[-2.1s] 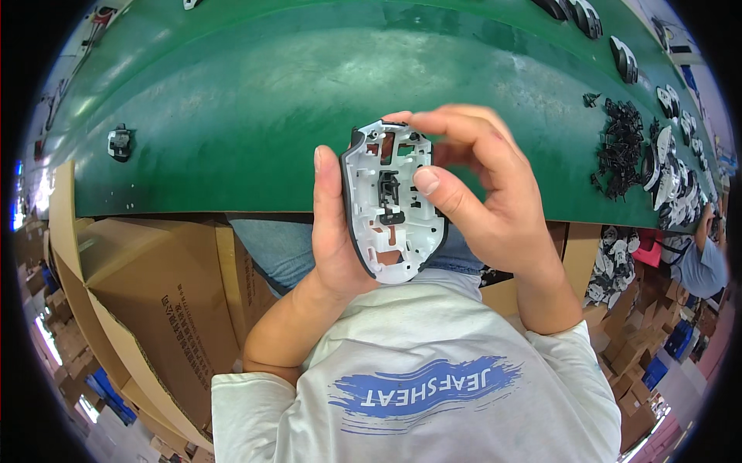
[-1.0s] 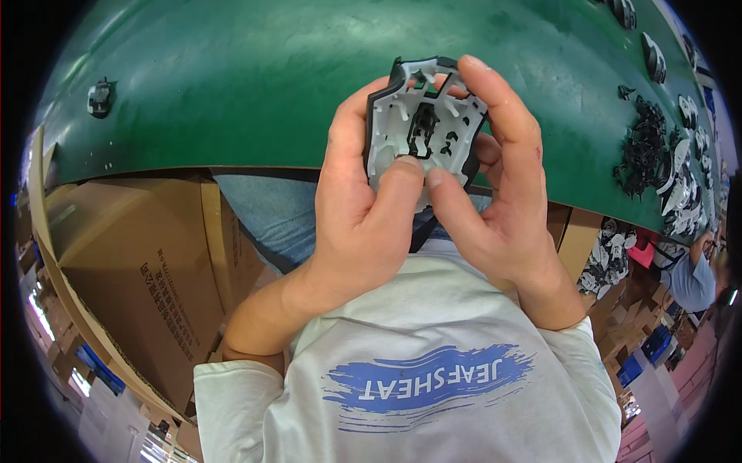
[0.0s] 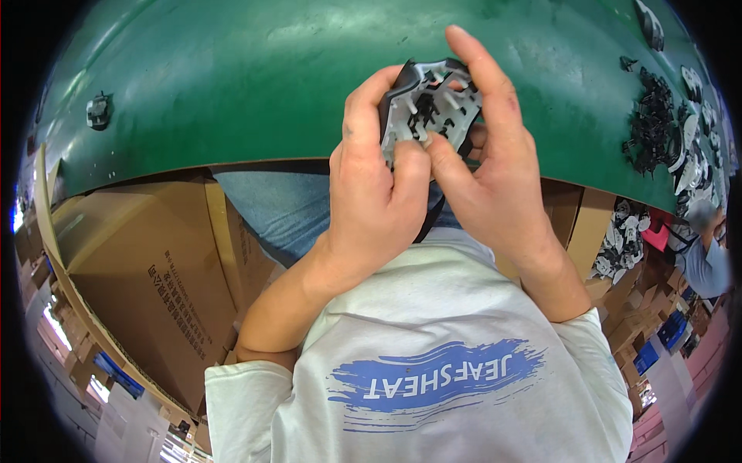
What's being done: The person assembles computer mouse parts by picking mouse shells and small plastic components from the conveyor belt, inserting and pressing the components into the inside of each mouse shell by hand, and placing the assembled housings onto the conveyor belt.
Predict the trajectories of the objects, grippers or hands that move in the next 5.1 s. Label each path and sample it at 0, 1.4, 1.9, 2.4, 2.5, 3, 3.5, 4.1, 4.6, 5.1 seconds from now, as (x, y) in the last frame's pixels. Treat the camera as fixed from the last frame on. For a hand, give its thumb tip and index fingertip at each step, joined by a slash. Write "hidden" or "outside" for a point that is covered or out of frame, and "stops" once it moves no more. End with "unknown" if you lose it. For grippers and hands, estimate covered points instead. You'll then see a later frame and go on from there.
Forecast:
black and white mouse shell: hidden hidden hidden hidden hidden (392, 29) (408, 55) (421, 84) (447, 118) (486, 252)
small black plastic button insert: (627, 64) (580, 72) (563, 88) (512, 16) outside (385, 20) (401, 50) (416, 70) (446, 113) hidden
right hand: (442, 132)/(453, 37) (592, 78)/(592, 62) (574, 91)/(576, 82) (531, 22)/outside outside (422, 27)/outside (434, 63)/(436, 34) (465, 74)/outside (470, 116)/(488, 10) (512, 246)/(538, 197)

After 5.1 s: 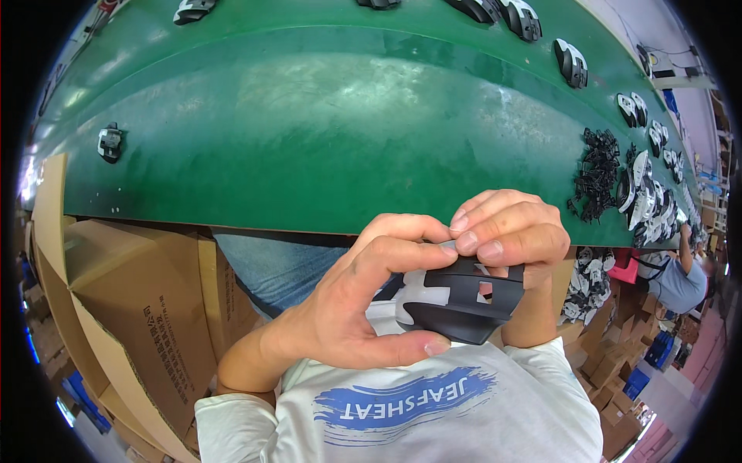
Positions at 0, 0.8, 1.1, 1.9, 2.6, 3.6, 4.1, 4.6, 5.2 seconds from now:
black and white mouse shell: (446, 299) (445, 308) (435, 261) (433, 278) (384, 184) (384, 195) (406, 213) (415, 220) (159, 383)
small black plastic button insert: hidden hidden hidden hidden (382, 181) (384, 193) (407, 214) (414, 222) hidden
left hand: (434, 343)/(451, 251) (415, 360)/(416, 241) (418, 322)/(416, 225) (417, 267)/(404, 245) (368, 202)/(363, 171) (374, 207)/(365, 181) (385, 235)/(392, 181) (394, 257)/(390, 178) (153, 370)/(142, 333)
right hand: (461, 289)/(473, 255) (450, 282)/(464, 268) (435, 262)/(454, 220) (433, 264)/(444, 236) (409, 217)/(424, 122) (399, 208)/(412, 133) (423, 236)/(420, 134) (431, 258)/(432, 131) (519, 135)/(530, 109)

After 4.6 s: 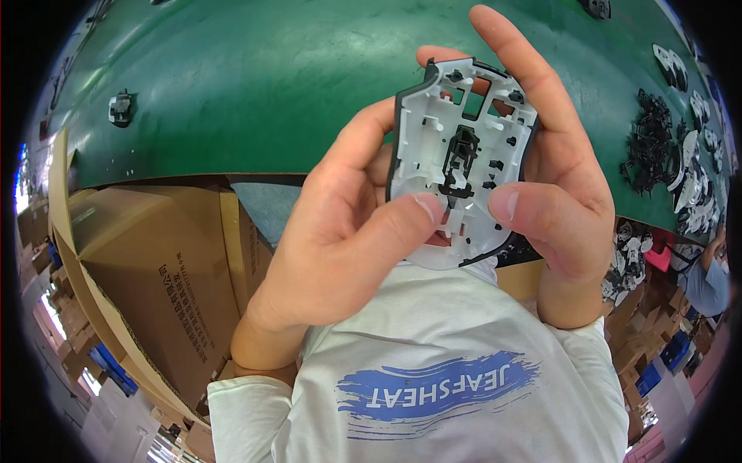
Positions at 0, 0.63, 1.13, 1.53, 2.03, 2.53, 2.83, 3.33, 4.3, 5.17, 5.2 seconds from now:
black and white mouse shell: (460, 162) (161, 349) (113, 301) hidden hidden hidden hidden hidden hidden hidden hidden
black and white mouse shell: outside outside outside outside outside hidden hidden (406, 94) (411, 143) (426, 134) (424, 135)
small black plastic button insert: hidden hidden (629, 87) (582, 84) (571, 97) (557, 112) (517, 48) (434, 55) (431, 135) (432, 127) (430, 129)
left hand: (432, 204)/(429, 106) (153, 337)/(145, 296) (97, 296)/(108, 284) (45, 251)/(48, 246) (133, 14)/outside outside unknown
right hand: (481, 210)/(481, 52) (577, 80)/(588, 54) (628, 92)/(630, 78) (581, 98)/(583, 68) (576, 138)/(583, 127) (563, 119)/(565, 102) (533, 62)/(548, 12) (457, 63)/(489, 29) (465, 136)/(482, 61) (450, 158)/(461, 60) (448, 158)/(458, 61)

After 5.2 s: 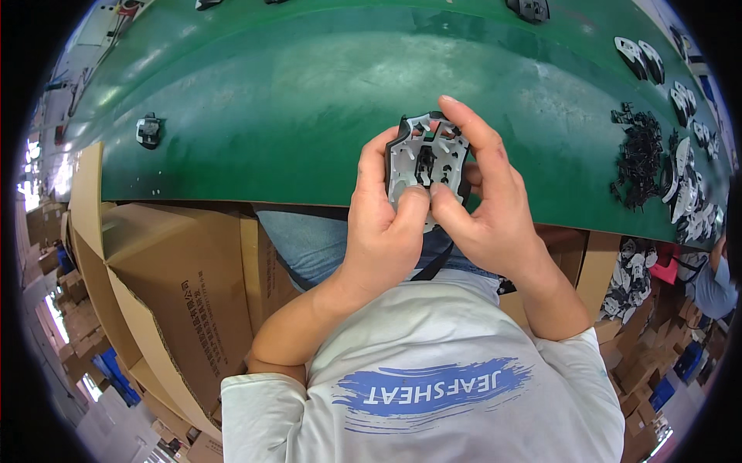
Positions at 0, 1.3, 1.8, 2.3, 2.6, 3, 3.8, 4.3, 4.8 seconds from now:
black and white mouse shell: (209, 3) (209, 3) (209, 3) (209, 3) (209, 3) outside (378, 121) (391, 134) (431, 171)
small black plastic button insert: hidden (584, 87) (561, 89) (585, 100) (559, 68) (564, 82) (534, 116) (439, 134) (448, 106)
left hand: (415, 189)/(411, 131) (113, 200)/(95, 141) unknown
right hand: (440, 189)/(444, 109) (586, 98)/(588, 81) (563, 94)/(565, 88) (582, 102)/(585, 91) (567, 82)/(570, 68) (569, 89)/(566, 74) (539, 124)/(540, 114) (449, 155)/(471, 116) (463, 111)/(478, 75)

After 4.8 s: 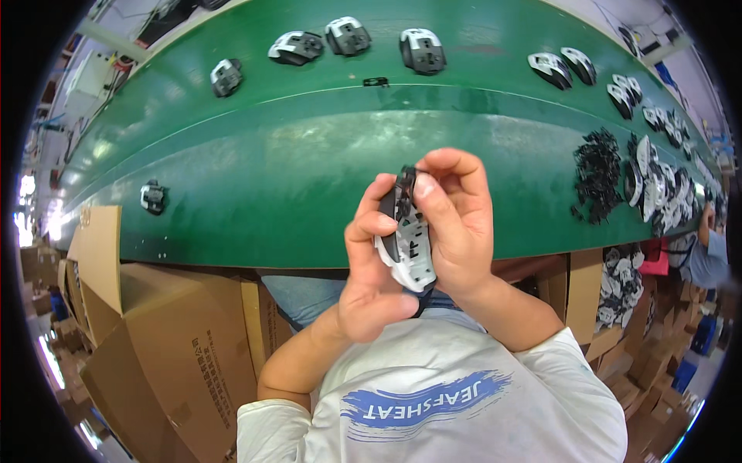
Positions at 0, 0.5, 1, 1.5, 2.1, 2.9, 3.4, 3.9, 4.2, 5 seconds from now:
black and white mouse shell: (406, 231) (398, 210) (407, 220) (418, 225) (419, 258) (410, 215) (397, 224) (402, 257) (214, 330) (87, 354)
small black plastic button insert: (408, 185) (397, 211) (397, 209) (407, 224) (400, 221) (392, 219) (391, 226) (389, 257) hidden hidden
left hand: (410, 289)/(373, 183) (362, 240)/(362, 172) (384, 242)/(373, 181) (397, 259)/(384, 186) (401, 250)/(374, 226) (382, 236)/(366, 197) (382, 239)/(370, 208) (376, 251)/(384, 201) (188, 349)/(192, 269) (83, 347)/(85, 342)
right hand: (420, 189)/(430, 155) (417, 206)/(428, 177) (412, 216)/(411, 190) (416, 230)/(433, 168) (408, 254)/(421, 220) (409, 233)/(407, 153) (408, 235)/(401, 169) (421, 277)/(392, 180) (469, 206)/(467, 149) (552, 136)/(551, 119)

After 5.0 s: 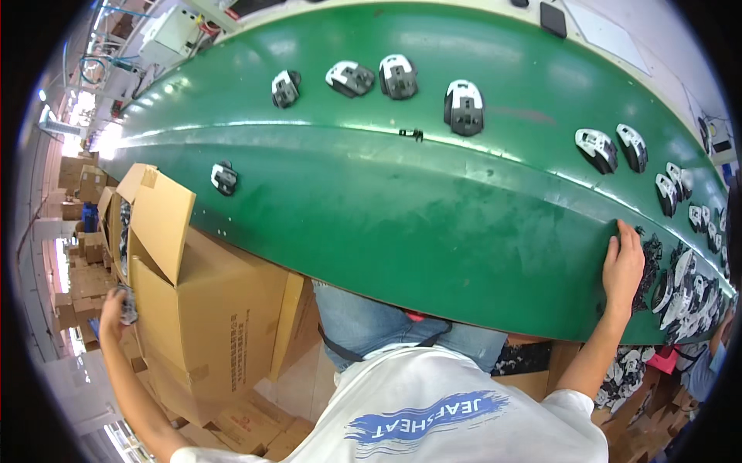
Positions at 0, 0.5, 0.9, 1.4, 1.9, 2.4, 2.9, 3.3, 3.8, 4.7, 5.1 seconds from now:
black and white mouse shell: (285, 88) (285, 88) (278, 89) (321, 120) (354, 135) (448, 178) (428, 193) (425, 235) (424, 263) (427, 270) (428, 292)
small black plastic button insert: (410, 134) (410, 134) (396, 134) (396, 144) (365, 172) (446, 238) (453, 251) (428, 273) (434, 291) (441, 323) (439, 325)
left hand: (121, 293)/(124, 287) (109, 210)/(107, 202) (289, 82)/(258, 83) (311, 126)/(304, 115) (338, 150)/(344, 135) (415, 208)/(421, 160) (377, 228)/(422, 177) (371, 270)/(424, 226) (387, 307)/(433, 255) (414, 335)/(434, 233) (443, 343)/(440, 250)
right hand: (616, 238)/(621, 221) (441, 156)/(453, 137) (409, 140)/(405, 129) (400, 150)/(396, 137) (389, 189)/(375, 177) (448, 244)/(448, 237) (467, 260)/(469, 239) (449, 279)/(450, 255) (452, 300)/(457, 285) (462, 320)/(471, 326) (459, 315)/(464, 309)

